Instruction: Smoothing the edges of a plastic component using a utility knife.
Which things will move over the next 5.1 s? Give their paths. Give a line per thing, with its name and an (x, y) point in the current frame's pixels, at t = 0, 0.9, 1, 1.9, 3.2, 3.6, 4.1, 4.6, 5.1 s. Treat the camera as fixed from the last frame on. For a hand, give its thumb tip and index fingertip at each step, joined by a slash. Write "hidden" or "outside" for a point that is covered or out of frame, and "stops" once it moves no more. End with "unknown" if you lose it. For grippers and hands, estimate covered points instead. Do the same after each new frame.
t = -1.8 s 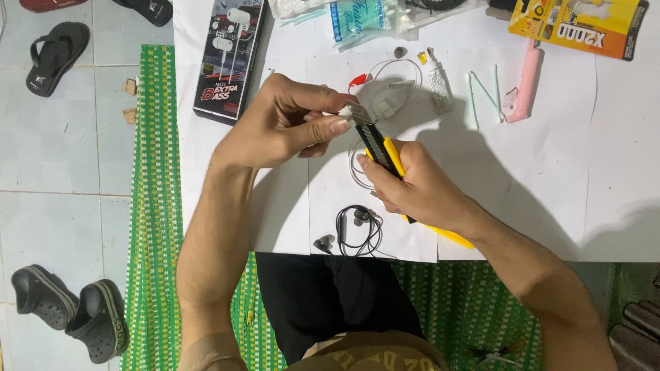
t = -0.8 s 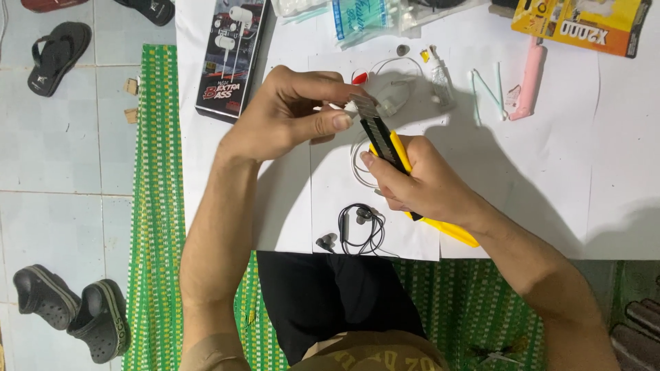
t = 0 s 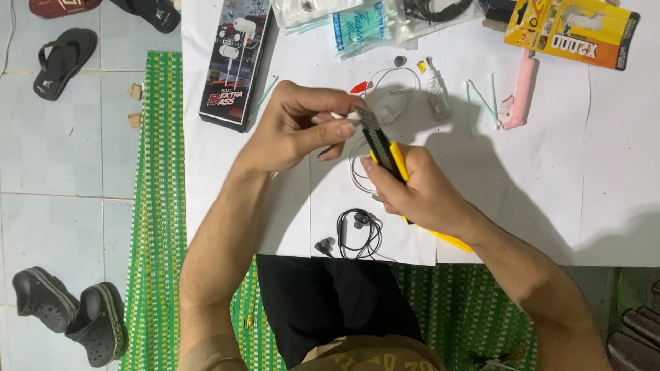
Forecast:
yellow and black utility knife: (388, 159) (379, 175) (379, 175) (393, 152) (401, 144) (397, 149) (398, 148) (391, 152) (391, 156)
white wired earbud: (352, 117) (333, 139) (333, 139) (357, 110) (366, 106) (360, 101) (364, 98) (360, 107) (359, 112)
left hand: (350, 124)/(365, 113) (333, 154)/(337, 147) (333, 154)/(338, 144) (352, 124)/(360, 103) (358, 115)/(374, 97) (355, 107)/(371, 90) (357, 103)/(375, 88) (356, 116)/(370, 99) (357, 124)/(368, 108)
right hand: (368, 164)/(383, 192) (364, 183)/(386, 204) (365, 182)/(386, 202) (370, 160)/(381, 183) (375, 155)/(385, 178) (372, 160)/(386, 185) (373, 156)/(385, 181) (373, 158)/(377, 174) (374, 161)/(380, 178)

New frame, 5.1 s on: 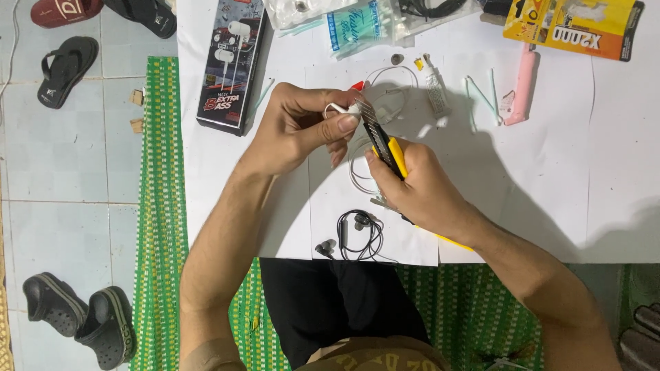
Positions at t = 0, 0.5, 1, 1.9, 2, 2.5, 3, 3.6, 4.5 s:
yellow and black utility knife: (388, 154) (399, 134) (417, 111) (408, 112) (404, 115) (403, 128) (406, 127) (397, 124) (321, 112)
white wired earbud: (354, 109) (357, 93) (369, 109) (375, 124) (377, 127) (378, 139) (379, 139) (386, 128) (397, 112)
left hand: (352, 121)/(363, 106) (344, 101)/(362, 84) (372, 130)/(371, 99) (373, 113)/(369, 139) (371, 114)/(367, 142) (373, 123)/(364, 160) (371, 123)/(366, 161) (391, 133)/(391, 121) (309, 71)/(364, 55)
right hand: (370, 159)/(378, 176) (370, 149)/(385, 155) (387, 124)/(392, 117) (381, 131)/(381, 119) (377, 135)/(379, 126) (371, 148)/(386, 143) (380, 150)/(389, 142) (378, 151)/(383, 142) (384, 129)/(391, 110)

